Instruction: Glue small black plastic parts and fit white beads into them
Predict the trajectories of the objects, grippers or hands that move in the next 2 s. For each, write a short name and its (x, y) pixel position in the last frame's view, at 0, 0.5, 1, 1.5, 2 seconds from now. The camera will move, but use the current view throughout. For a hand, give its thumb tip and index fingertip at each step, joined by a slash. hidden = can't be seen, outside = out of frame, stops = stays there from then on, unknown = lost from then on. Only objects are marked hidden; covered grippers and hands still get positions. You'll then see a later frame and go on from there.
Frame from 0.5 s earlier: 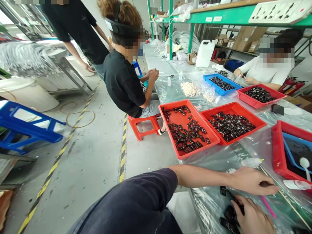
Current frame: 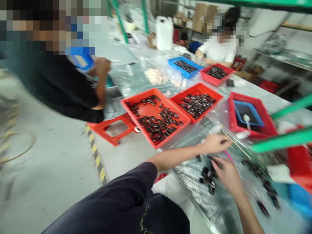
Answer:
small black plastic part: hidden (244, 162) (241, 162) (237, 160) (234, 160)
left hand: (232, 144)/(225, 147) (238, 164)/(238, 158) (244, 163)/(236, 158) (242, 164)/(235, 160) (241, 167)/(240, 160)
right hand: (214, 161)/(210, 159) (240, 163)/(234, 162) (240, 165)/(232, 162) (235, 163)/(226, 162) (235, 164)/(237, 157)

